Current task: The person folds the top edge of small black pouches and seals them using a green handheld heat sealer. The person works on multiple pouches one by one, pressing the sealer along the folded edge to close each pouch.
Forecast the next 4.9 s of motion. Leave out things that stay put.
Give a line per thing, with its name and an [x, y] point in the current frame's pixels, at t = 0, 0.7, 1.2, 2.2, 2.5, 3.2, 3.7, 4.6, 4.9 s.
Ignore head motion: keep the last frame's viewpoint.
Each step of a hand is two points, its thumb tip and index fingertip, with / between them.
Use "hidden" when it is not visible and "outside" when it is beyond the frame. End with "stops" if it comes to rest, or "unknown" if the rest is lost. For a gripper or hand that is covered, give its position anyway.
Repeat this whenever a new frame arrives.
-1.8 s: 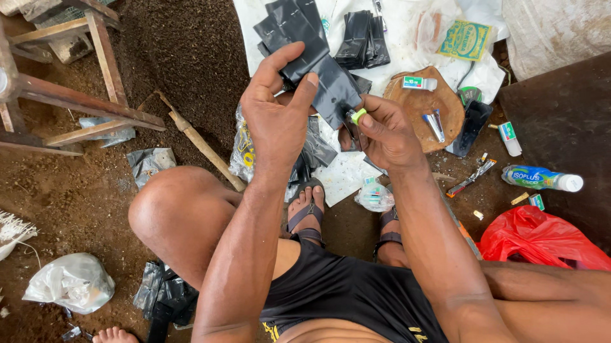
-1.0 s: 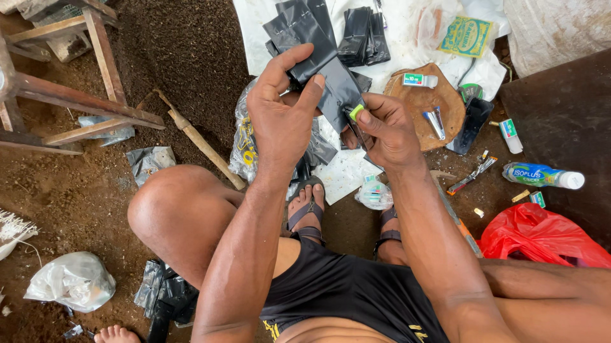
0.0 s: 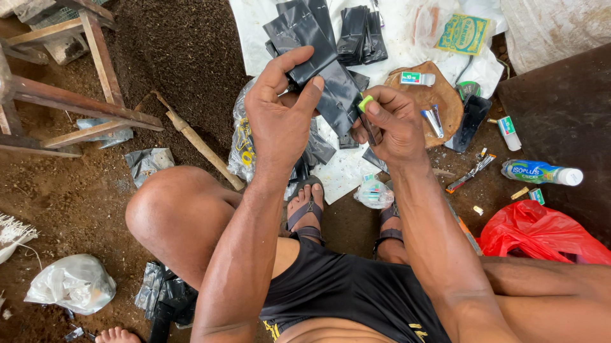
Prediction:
green and metal handheld sealer (stapler-like): [367, 113] [352, 126] [371, 118] [396, 109] [402, 98] [348, 113] [359, 120] [356, 114] [368, 113]
bunch of black plastic pouches: [317, 67] [318, 59] [322, 61] [332, 79] [332, 76] [301, 54] [307, 59] [315, 61] [315, 62]
left hand: [319, 81]/[310, 52] [320, 78]/[311, 48] [315, 79]/[309, 49] [312, 72]/[314, 53] [328, 85]/[314, 51] [316, 80]/[290, 36] [323, 81]/[299, 38] [327, 86]/[306, 42] [326, 89]/[305, 42]
right hand: [374, 103]/[361, 106] [357, 117]/[339, 112] [375, 130]/[344, 101] [360, 98]/[371, 98] [369, 99]/[376, 98] [364, 122]/[347, 106] [369, 119]/[350, 101] [361, 110]/[352, 101] [377, 107]/[363, 94]

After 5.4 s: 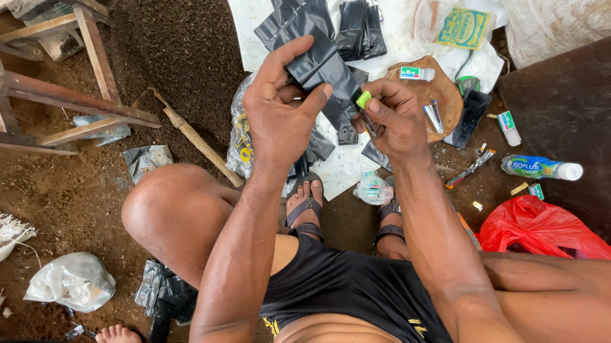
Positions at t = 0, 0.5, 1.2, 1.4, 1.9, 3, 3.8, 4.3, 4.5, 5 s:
green and metal handheld sealer (stapler-like): [365, 108] [360, 113] [350, 122] [347, 118] [408, 101] [404, 88] [355, 113] [359, 118] [357, 116] [354, 115]
bunch of black plastic pouches: [315, 59] [310, 58] [316, 58] [318, 57] [331, 66] [335, 81] [290, 59] [302, 59] [310, 61] [311, 61]
left hand: [327, 90]/[307, 42] [324, 82]/[300, 37] [327, 82]/[303, 37] [329, 83]/[306, 39] [330, 87]/[319, 51] [320, 79]/[320, 55] [310, 82]/[283, 38] [317, 84]/[298, 44] [325, 87]/[307, 45] [327, 90]/[308, 45]
right hand: [373, 102]/[363, 91] [373, 107]/[351, 97] [360, 116]/[342, 107] [353, 113]/[343, 111] [377, 112]/[369, 81] [370, 90]/[373, 95] [367, 110]/[343, 100] [371, 111]/[347, 103] [367, 110]/[347, 104] [361, 108]/[348, 106]

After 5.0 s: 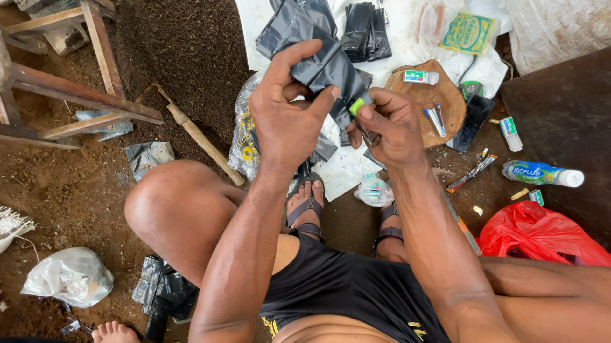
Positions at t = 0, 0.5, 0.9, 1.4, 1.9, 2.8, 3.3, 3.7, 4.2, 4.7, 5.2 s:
green and metal handheld sealer (stapler-like): [359, 115] [371, 111] [373, 110] [354, 125] [349, 122] [392, 106] [391, 116] [407, 96] [361, 118] stops
bunch of black plastic pouches: [318, 61] [315, 60] [315, 60] [319, 60] [319, 59] [322, 71] [321, 78] [325, 68] [299, 55] [308, 59] [311, 60]
left hand: [333, 90]/[316, 45] [331, 91]/[313, 45] [331, 90]/[313, 46] [331, 87]/[313, 44] [330, 90]/[313, 47] [301, 74]/[250, 23] [299, 75]/[320, 53] [335, 90]/[317, 46] [319, 78]/[289, 30] [328, 86]/[302, 36] [331, 86]/[307, 36]
right hand: [366, 109]/[353, 106] [383, 102]/[367, 94] [387, 104]/[368, 93] [362, 117]/[343, 113] [354, 115]/[343, 110] [351, 105]/[364, 108] [349, 111]/[366, 113] [363, 108]/[371, 97] [372, 107]/[351, 99] [370, 111]/[342, 105] [366, 110]/[344, 105]

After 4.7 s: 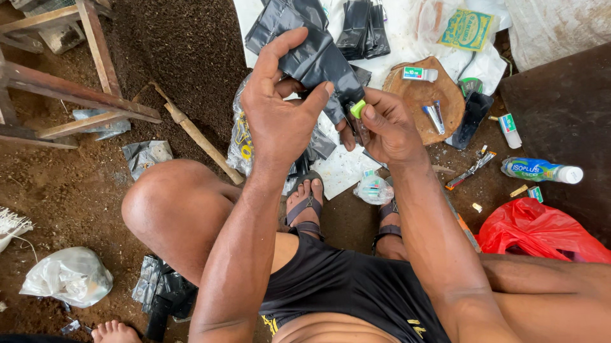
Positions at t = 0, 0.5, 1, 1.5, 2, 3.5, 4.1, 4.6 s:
green and metal handheld sealer (stapler-like): [358, 116] [355, 116] [366, 111] [367, 110] [363, 114] [392, 99] [383, 116] [395, 129]
bunch of black plastic pouches: [307, 57] [310, 58] [308, 58] [309, 61] [308, 57] [332, 76] [318, 80] [333, 121]
left hand: [327, 84]/[301, 33] [330, 84]/[306, 34] [328, 87]/[304, 36] [329, 87]/[305, 37] [328, 85]/[300, 35] [325, 82]/[317, 47] [299, 80]/[305, 51] [318, 116]/[318, 96]
right hand: [369, 109]/[342, 103] [366, 108]/[343, 103] [380, 101]/[359, 91] [381, 101]/[361, 95] [381, 105]/[351, 100] [370, 110]/[367, 87] [350, 117]/[357, 117] [365, 127]/[367, 136]

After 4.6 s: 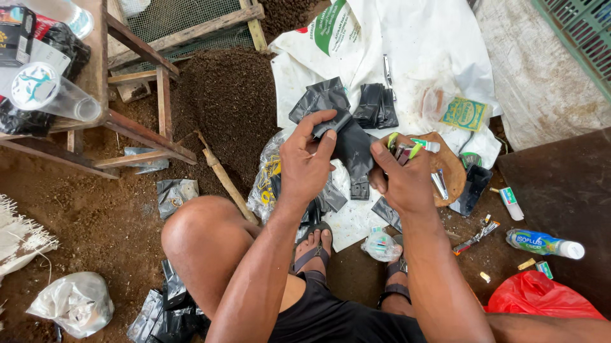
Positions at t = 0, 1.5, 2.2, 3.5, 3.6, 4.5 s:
green and metal handheld sealer (stapler-like): [403, 149] [358, 136] [356, 134] [372, 128] [370, 130] [348, 135]
bunch of black plastic pouches: [346, 138] [319, 89] [319, 87] [321, 86] [319, 87] [325, 85]
left hand: [332, 134]/[333, 115] [335, 111]/[312, 67] [335, 109]/[312, 64] [335, 112]/[313, 67] [335, 110]/[311, 66] [339, 107]/[315, 64]
right hand: [375, 146]/[377, 154] [367, 131]/[346, 126] [364, 129]/[348, 126] [384, 123]/[362, 111] [381, 124]/[355, 118] [356, 130]/[343, 129]

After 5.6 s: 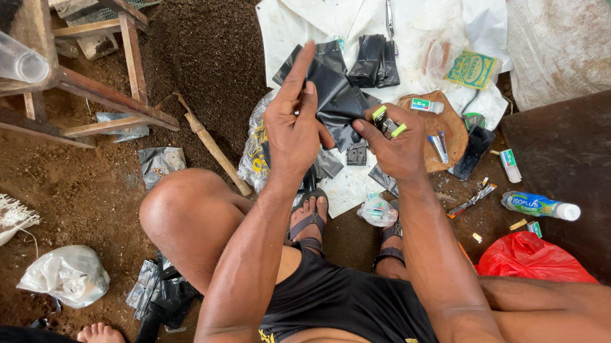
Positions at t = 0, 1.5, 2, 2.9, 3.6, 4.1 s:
green and metal handheld sealer (stapler-like): [389, 122] [358, 134] [355, 135] [368, 130] [360, 137] [348, 140]
left hand: [310, 86]/[312, 49] [330, 103]/[310, 64] [333, 105]/[313, 66] stops
right hand: [354, 122]/[363, 123] [366, 131]/[348, 117] [363, 129]/[347, 120] [375, 124]/[358, 114] [367, 132]/[348, 122] [356, 134]/[342, 129]

